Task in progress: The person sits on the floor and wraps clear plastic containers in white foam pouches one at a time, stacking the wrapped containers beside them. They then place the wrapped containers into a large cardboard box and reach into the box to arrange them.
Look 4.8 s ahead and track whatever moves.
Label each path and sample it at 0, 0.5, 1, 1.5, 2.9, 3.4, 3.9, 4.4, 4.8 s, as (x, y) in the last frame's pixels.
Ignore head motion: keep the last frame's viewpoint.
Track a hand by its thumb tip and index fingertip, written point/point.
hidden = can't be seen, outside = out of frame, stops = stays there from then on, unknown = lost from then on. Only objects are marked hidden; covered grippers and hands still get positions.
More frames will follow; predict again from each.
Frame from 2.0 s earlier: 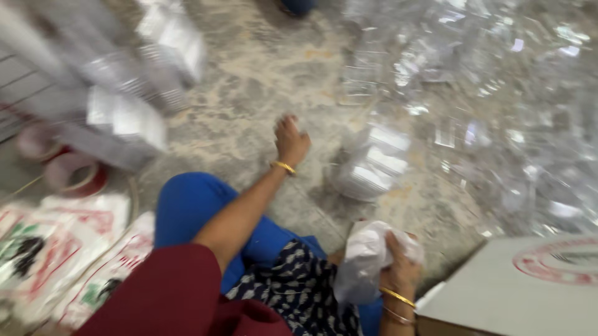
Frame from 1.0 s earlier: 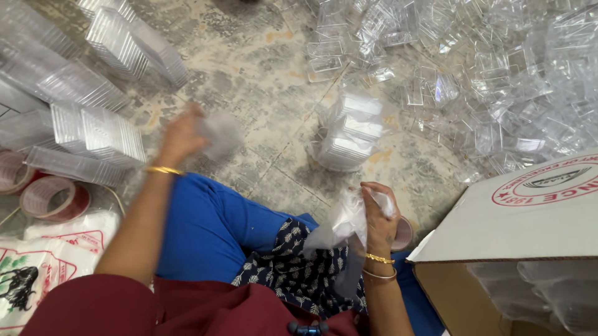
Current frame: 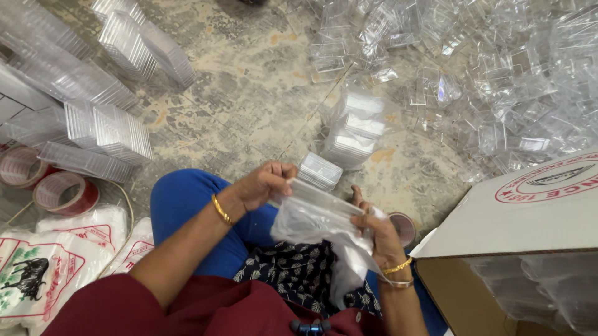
stack of clear plastic containers: (320, 173) (315, 167) (345, 140) (355, 139) stops
stack of clear plastic containers: (170, 56) (170, 56) (170, 56) (170, 56) (170, 56) (170, 56) (305, 172) (318, 166) (352, 158)
bunch of translucent white pouches: (351, 261) (337, 223) (337, 210) (348, 206) (322, 231) (339, 272) (353, 224) (355, 210) (348, 215)
translucent white pouch: (313, 215) (311, 177) (344, 147) (353, 147) (353, 147) (353, 147) (353, 147) (353, 147) hidden
translucent white pouch: hidden hidden hidden hidden hidden (304, 252) (305, 186) (319, 161) (351, 154)
left hand: (287, 192)/(281, 182) (303, 146)/(303, 142) (311, 134)/(309, 138) (254, 62)/(230, 45) (341, 198)/(336, 193) (279, 178)/(281, 178) (282, 151)/(280, 147) (290, 144)/(289, 147) (325, 139)/(318, 135)
right hand: (354, 213)/(362, 217) (342, 162)/(347, 163) (346, 177)/(361, 165) (360, 185)/(367, 177) (351, 188)/(340, 194) (331, 213)/(340, 197) (328, 163)/(334, 165) (334, 176)/(345, 160) (358, 193)/(363, 189)

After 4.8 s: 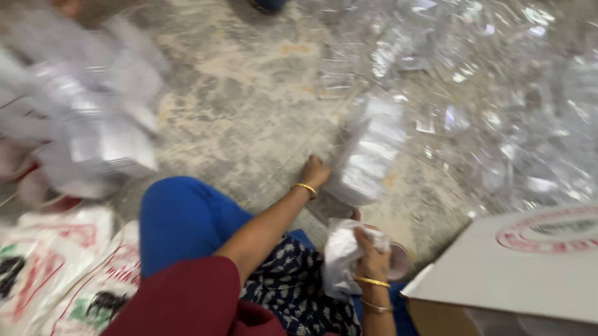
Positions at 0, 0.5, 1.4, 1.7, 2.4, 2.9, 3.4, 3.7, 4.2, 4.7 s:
stack of clear plastic containers: (353, 185) (388, 189) stops
stack of clear plastic containers: hidden (180, 95) (229, 144) (299, 208) (296, 204) (301, 189) (323, 184) (351, 184) stops
stack of clear plastic containers: hidden hidden hidden hidden hidden hidden (143, 130) (143, 130) (131, 112) (210, 125)
bunch of translucent white pouches: (344, 254) (325, 257) (321, 279) (315, 273) (332, 297) (323, 248) (327, 250) (335, 254) (321, 240) (311, 264)
translucent white pouch: hidden hidden hidden hidden (300, 264) (302, 191) (325, 183) (353, 183) (344, 189) (344, 189)
left hand: (326, 165)/(320, 159) (182, 94)/(162, 77) (231, 152)/(230, 121) (302, 221)/(307, 194) (263, 229)/(262, 217) (292, 167)/(293, 173) (299, 158)/(298, 161) (337, 158)/(333, 151) (174, 97)/(146, 74) (214, 136)/(200, 105)
right hand: (357, 231)/(362, 227) (345, 228)/(349, 222) (350, 235)/(348, 235) (340, 231)/(335, 234) (323, 250)/(340, 225) (328, 200)/(331, 193) (335, 206)/(346, 199) (345, 223)/(360, 208) (337, 219)/(345, 207) (329, 236)/(340, 229)

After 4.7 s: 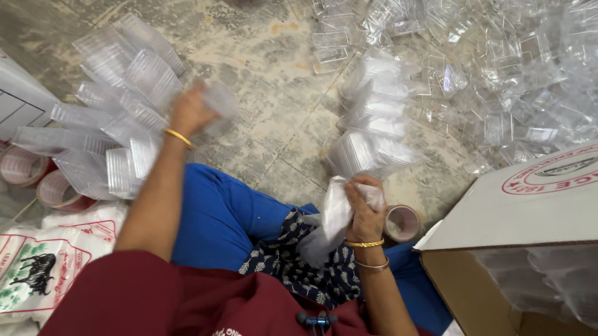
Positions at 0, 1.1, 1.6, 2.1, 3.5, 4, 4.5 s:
stack of clear plastic containers: (218, 105) (310, 163) (310, 163) (310, 163) (348, 104) stops
stack of clear plastic containers: (154, 79) (154, 79) (154, 79) (154, 79) (154, 79) (166, 68) (233, 116)
bunch of translucent white pouches: (335, 217) (320, 217) (322, 217) (319, 216) (336, 212) (337, 207) (330, 211)
translucent white pouch: hidden hidden hidden (316, 221) (345, 111) stops
left hand: (224, 114)/(206, 85) (323, 175)/(319, 182) (331, 186)/(328, 185) (301, 167)/(304, 179) (314, 108)/(314, 111) (187, 39)/(157, 14) (242, 117)/(235, 90)
right hand: (348, 188)/(358, 181) (346, 184)/(349, 181) (349, 181)/(349, 180) (350, 170)/(346, 177) (332, 184)/(341, 172) (341, 174)/(365, 154) (350, 169)/(349, 169)

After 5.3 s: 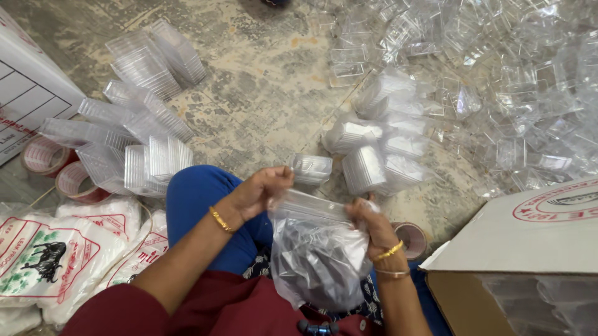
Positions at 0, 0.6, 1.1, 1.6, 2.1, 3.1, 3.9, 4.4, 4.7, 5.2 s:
stack of clear plastic containers: (312, 169) (311, 166) (347, 141) (351, 135) stops
stack of clear plastic containers: (170, 159) (170, 159) (170, 159) (170, 159) (226, 134) (308, 154) stops
bunch of translucent white pouches: (341, 254) (359, 211) (342, 219) (342, 208) (330, 211) (329, 206) (321, 215) (318, 221) (332, 227) (343, 204)
translucent white pouch: (313, 247) (311, 168) (347, 142) stops
translucent white pouch: hidden hidden hidden hidden hidden hidden hidden (320, 201) (311, 218) (307, 170)
left hand: (285, 181)/(285, 180) (291, 147)/(290, 146) (318, 137)/(314, 135) (182, 109)/(155, 97) (232, 131)/(226, 108) (340, 173)/(335, 176) (321, 156)/(327, 166) (308, 155)/(314, 161) (285, 150)/(287, 154) (294, 129)/(293, 127)
right hand: (354, 205)/(358, 200) (337, 166)/(344, 163) (333, 197)/(338, 188) (350, 174)/(350, 175) (349, 177)/(352, 175) (355, 177)/(358, 175) (357, 170)/(347, 177) (356, 170)/(346, 170) (343, 174)/(348, 181) (332, 145)/(335, 149)

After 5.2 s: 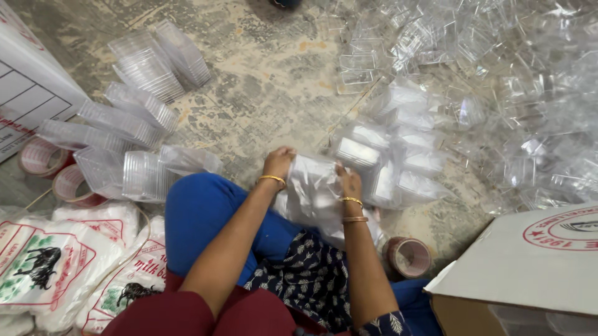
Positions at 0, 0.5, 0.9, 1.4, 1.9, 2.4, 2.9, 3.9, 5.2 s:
stack of clear plastic containers: (314, 175) (348, 167) (373, 170) stops
stack of clear plastic containers: (191, 160) (191, 160) (191, 160) (191, 160) (262, 175) (314, 183) (314, 183) (316, 184) (361, 172)
bunch of translucent white pouches: (346, 224) (332, 235) (333, 232) (340, 259) (344, 253) (331, 251) (349, 263) (373, 225) (333, 254)
translucent white pouch: (310, 189) (346, 170) (355, 172) (355, 172) (355, 172) (355, 172) (355, 172) (355, 172) hidden
translucent white pouch: hidden hidden hidden hidden hidden hidden (318, 228) (314, 188) (361, 172)
left hand: (298, 145)/(297, 142) (318, 149)/(318, 151) (269, 157)/(267, 130) (194, 179)/(180, 156) (265, 175)/(258, 158) (346, 208)/(346, 211) (286, 194)/(284, 190) (295, 170)/(291, 162) (221, 177)/(202, 168)
right hand: (337, 162)/(340, 166) (333, 209)/(347, 196) (353, 206)/(355, 201) (355, 227)/(360, 223) (372, 216)/(369, 215) (355, 203)/(349, 203) (350, 211)/(358, 211) (325, 192)/(330, 191) (358, 224)/(356, 222)

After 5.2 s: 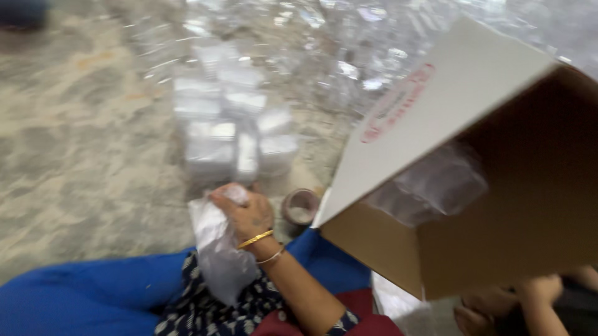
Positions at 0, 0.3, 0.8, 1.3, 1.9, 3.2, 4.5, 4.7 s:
stack of clear plastic containers: hidden (67, 220) (168, 173) (126, 160) stops
bunch of translucent white pouches: (217, 241) (218, 243) (220, 219) (206, 209) (204, 213) (254, 206) (234, 215) (220, 213)
translucent white pouch: hidden hidden hidden hidden hidden (187, 225) (193, 159) (193, 159)
left hand: (61, 247)/(26, 253) (95, 208)/(70, 187) (201, 176)/(193, 159) (182, 174)/(188, 178) (189, 189)/(189, 183) (132, 184)/(118, 178) outside outside
right hand: (217, 199)/(219, 198) (216, 200)/(218, 196) (223, 173)/(222, 182) (215, 172)/(219, 173) (211, 166)/(217, 174) (214, 170)/(219, 167) (227, 184)/(234, 179) (212, 183)/(215, 174)

